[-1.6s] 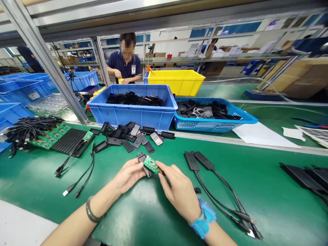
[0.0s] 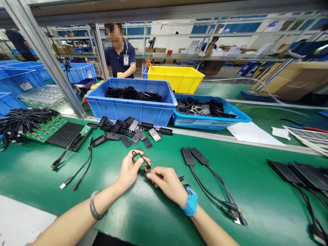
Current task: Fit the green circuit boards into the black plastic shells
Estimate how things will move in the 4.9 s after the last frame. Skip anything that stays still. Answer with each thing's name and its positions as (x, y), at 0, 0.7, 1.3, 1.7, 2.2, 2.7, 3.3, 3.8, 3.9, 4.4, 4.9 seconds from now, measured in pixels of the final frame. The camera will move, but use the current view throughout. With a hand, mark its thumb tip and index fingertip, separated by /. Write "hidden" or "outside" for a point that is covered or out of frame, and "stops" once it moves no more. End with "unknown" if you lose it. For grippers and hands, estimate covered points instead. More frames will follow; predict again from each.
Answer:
green circuit board with black cables: (141, 163) (141, 163) (137, 155) (145, 159) hidden hidden hidden hidden hidden hidden hidden
black plastic shell base: (140, 163) (139, 163) (136, 156) (144, 160) (153, 169) (151, 167) (152, 162) (182, 155) stops
flat black plastic cover: (147, 143) (147, 143) (147, 143) (157, 158) (154, 168) (151, 167) (153, 161) (182, 155) stops
green circuit board with black cables: (90, 141) (90, 141) (90, 141) (90, 141) (90, 141) (90, 141) (90, 141) (119, 148) (124, 149) (152, 155) (152, 148)
left hand: (145, 158)/(143, 155) (144, 158)/(141, 155) (145, 161)/(142, 151) (153, 171)/(151, 158) (158, 188)/(159, 170) (155, 178)/(154, 156) (156, 185)/(153, 153) (90, 140)/(88, 135) (88, 141)/(86, 137) (129, 146)/(132, 142) (113, 140)/(115, 133)
right hand: (147, 174)/(152, 185) (146, 169)/(151, 180) (148, 146)/(148, 146) (165, 152)/(162, 148) (157, 159)/(158, 160) (155, 160)/(154, 166) (152, 165)/(152, 149) (165, 160)/(161, 151) (160, 164)/(155, 155) (146, 170)/(137, 160) (164, 157)/(165, 156)

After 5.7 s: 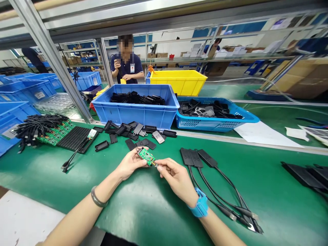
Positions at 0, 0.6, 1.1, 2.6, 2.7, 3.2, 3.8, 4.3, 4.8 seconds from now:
green circuit board with black cables: (147, 156) (146, 161) (146, 162) (141, 154) (144, 155) (150, 163) hidden hidden hidden
black plastic shell base: (142, 155) (145, 160) (145, 162) (137, 155) (141, 156) (151, 165) (152, 165) (153, 166) (152, 163)
flat black plastic cover: (158, 137) (158, 137) (158, 137) (157, 138) (158, 138) (154, 166) (153, 165) (153, 166) (151, 162)
left hand: (149, 161)/(148, 149) (148, 156)/(149, 153) (148, 157)/(146, 154) (147, 158)/(143, 151) (151, 164)/(144, 148) (160, 183)/(158, 166) (161, 177)/(159, 167) (162, 180)/(161, 167) (160, 174)/(158, 160)
right hand: (158, 166)/(154, 164) (153, 169)/(157, 170) (151, 171)/(156, 179) (159, 143)/(163, 142) (161, 143)/(164, 143) (157, 157)/(159, 158) (157, 156)/(160, 159) (156, 156)/(161, 159) (151, 161)/(151, 155)

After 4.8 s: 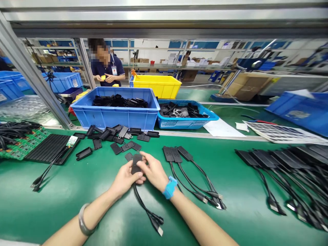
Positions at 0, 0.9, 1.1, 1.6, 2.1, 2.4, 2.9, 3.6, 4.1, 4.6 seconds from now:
black plastic shell base: (137, 165) (153, 162) (152, 162) (255, 155) hidden hidden hidden hidden hidden hidden
flat black plastic cover: (137, 164) (153, 163) (154, 163) (261, 155) hidden hidden hidden hidden hidden hidden
green circuit board with black cables: (72, 141) (72, 141) (72, 141) (72, 141) (72, 141) (72, 141) (72, 141) (72, 141) (149, 147) (144, 148)
black cased module with cables: (176, 155) (163, 157) (162, 158) (271, 155) hidden hidden hidden hidden hidden hidden
black cased module with cables: (185, 153) (185, 153) (185, 153) (185, 153) (185, 153) (182, 152) (275, 152) hidden hidden hidden
left hand: (145, 174)/(143, 161) (142, 177)/(145, 163) (142, 180)/(145, 167) (149, 210)/(159, 184) unknown
right hand: (137, 162)/(137, 157) (148, 167)/(157, 151) (148, 169)/(156, 152) (253, 154)/(271, 153) (253, 149)/(262, 145) (186, 160)/(185, 148) (282, 151)/(279, 153) (148, 171)/(144, 167) (148, 159)/(142, 150) (152, 158)/(148, 153)

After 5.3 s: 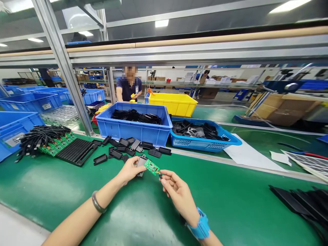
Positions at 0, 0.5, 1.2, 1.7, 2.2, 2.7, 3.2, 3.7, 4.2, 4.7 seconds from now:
green circuit board with black cables: (152, 167) (147, 172) (146, 177) (147, 178) (147, 179) (143, 171) (147, 170) hidden hidden hidden
black plastic shell base: (141, 165) (144, 169) (144, 175) (145, 177) (146, 178) (142, 170) (146, 171) (150, 178) (149, 177) (157, 169)
flat black plastic cover: (155, 153) (155, 153) (155, 153) (155, 153) (155, 153) (152, 152) (154, 158) (152, 176) (151, 176) (160, 169)
left hand: (147, 166)/(145, 163) (149, 176)/(147, 162) (147, 170)/(147, 170) (148, 171)/(147, 170) (149, 172)/(148, 171) (151, 176)/(148, 167) (152, 178)/(151, 171) (155, 194)/(157, 178) (156, 188)/(156, 177) (155, 196)/(153, 171)
right hand: (161, 178)/(159, 173) (156, 182)/(153, 177) (151, 187)/(153, 189) (150, 186)/(153, 196) (148, 185)/(154, 196) (156, 156)/(152, 150) (156, 161)/(157, 158) (154, 173)/(156, 168) (156, 168)/(152, 174) (159, 176)/(160, 162)

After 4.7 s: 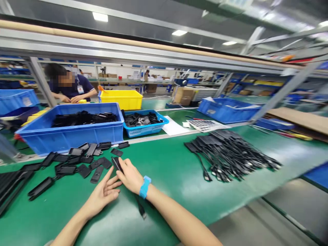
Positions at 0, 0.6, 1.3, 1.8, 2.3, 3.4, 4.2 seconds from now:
black plastic shell base: (117, 165) (215, 138) hidden hidden hidden hidden hidden
flat black plastic cover: (118, 164) (216, 136) hidden hidden hidden hidden hidden
panel of green circuit boards with cables: hidden hidden outside outside outside (110, 171) (110, 175)
left hand: (118, 191)/(114, 168) (123, 193)/(126, 189) (60, 180)/(68, 165) outside outside (104, 173)/(108, 176) (108, 174)/(110, 177)
right hand: (119, 171)/(119, 157) (218, 141)/(214, 136) (123, 183)/(114, 175) unknown

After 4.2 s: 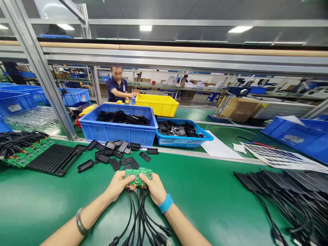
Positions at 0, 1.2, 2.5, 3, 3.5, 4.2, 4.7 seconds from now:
panel of green circuit boards with cables: (138, 177) (147, 174) (85, 156) stops
panel of green circuit boards with cables: (31, 152) (31, 152) (36, 146) (28, 152) (73, 143) (139, 176) (139, 177)
left hand: (136, 176)/(136, 179) (144, 175)/(146, 178) (54, 138)/(51, 133) (44, 142)/(40, 136) (57, 144)/(58, 139) (132, 174)/(133, 176) (136, 179)/(136, 184)
right hand: (141, 172)/(138, 174) (144, 171)/(145, 169) unknown

